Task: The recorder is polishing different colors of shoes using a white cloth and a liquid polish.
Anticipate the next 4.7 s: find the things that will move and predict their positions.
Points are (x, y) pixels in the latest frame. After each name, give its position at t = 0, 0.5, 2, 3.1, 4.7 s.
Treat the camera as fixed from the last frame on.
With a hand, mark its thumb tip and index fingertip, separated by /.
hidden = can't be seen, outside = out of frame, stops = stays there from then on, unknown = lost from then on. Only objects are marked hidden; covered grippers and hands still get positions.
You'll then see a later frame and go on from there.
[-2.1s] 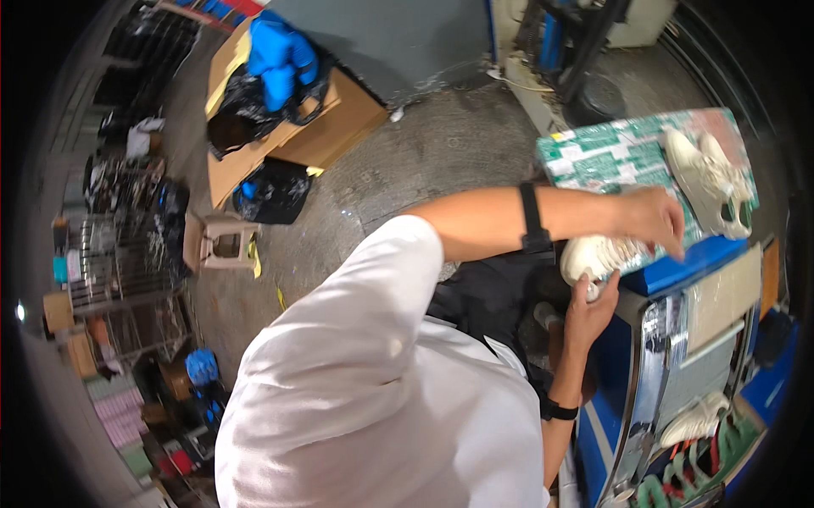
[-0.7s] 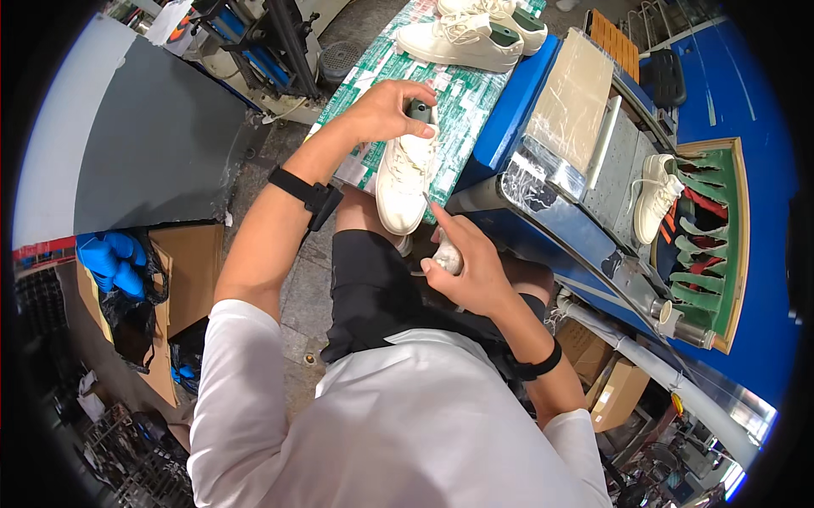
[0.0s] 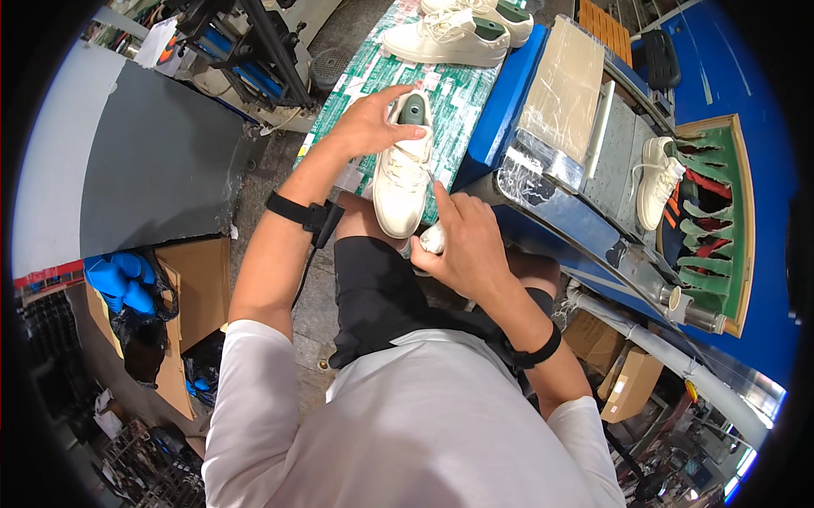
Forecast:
white cloth polishing applicator: (432, 237) (438, 215) (425, 224) (395, 222) (428, 232)
left hand: (420, 134)/(410, 88) (415, 135)/(403, 92) (395, 140)/(372, 134) (396, 141)/(382, 134) (385, 135)/(360, 115)
right hand: (420, 240)/(440, 182) (424, 218)/(447, 167) (411, 230)/(425, 174) (384, 225)/(397, 170) (413, 240)/(425, 172)

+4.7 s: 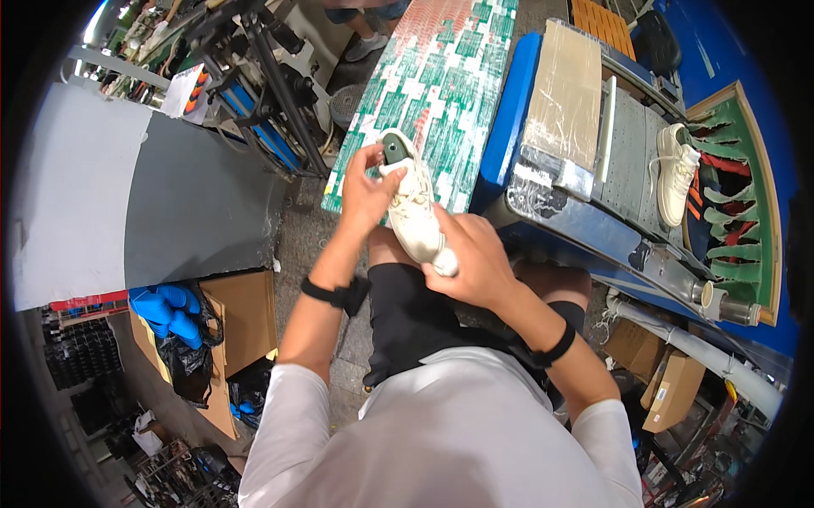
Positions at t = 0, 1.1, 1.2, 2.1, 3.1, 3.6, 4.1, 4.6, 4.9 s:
white lace-up sneaker: (412, 199) (471, 76) (482, 67) (476, 50) stops
white lace-up sneaker: (675, 174) (675, 174) (675, 174) (669, 173) (414, 197) (406, 186) (415, 192) stops
white cloth polishing applicator: (445, 260) (608, 257) (607, 256) (587, 247) (578, 243) (505, 243) (416, 244) (472, 246) (452, 228)
left hand: (402, 172)/(377, 155) (471, 93)/(467, 60) (471, 83)/(469, 51) (668, 163)/(655, 150) (403, 209)/(387, 194) (360, 157)/(346, 137) (415, 169)/(408, 140) (414, 167)/(409, 136) (422, 164)/(408, 136)
right hand: (432, 269)/(438, 205) (597, 248)/(623, 224) (594, 247)/(619, 223) (581, 238)/(597, 227) (560, 242)/(586, 208) (417, 246)/(413, 189) (396, 259)/(397, 214) (451, 260)/(457, 205) (442, 235)/(449, 183)

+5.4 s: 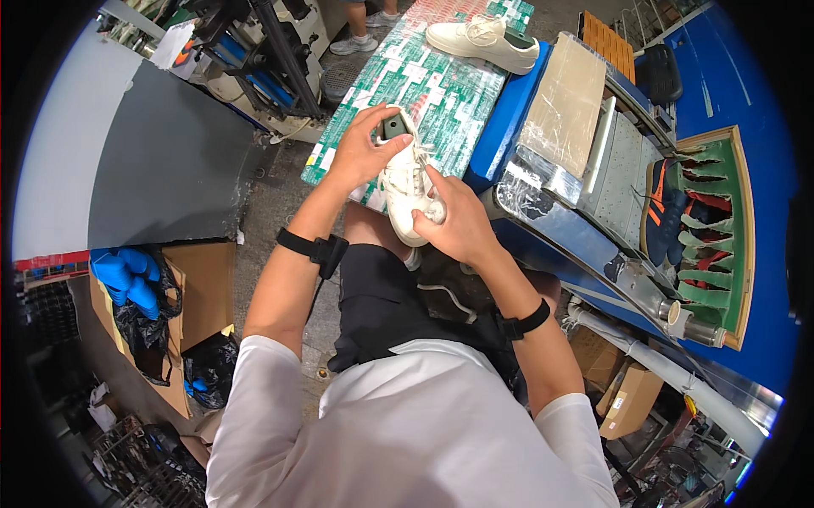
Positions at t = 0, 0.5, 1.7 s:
white lace-up sneaker: (404, 177) (403, 177) (349, 178)
white cloth polishing applicator: (434, 212) (416, 241) (586, 254)
left hand: (409, 141)/(398, 112) (407, 142)/(396, 112) (332, 167)/(324, 159)
right hand: (416, 220)/(431, 172) (402, 243)/(417, 183) (576, 248)/(611, 224)

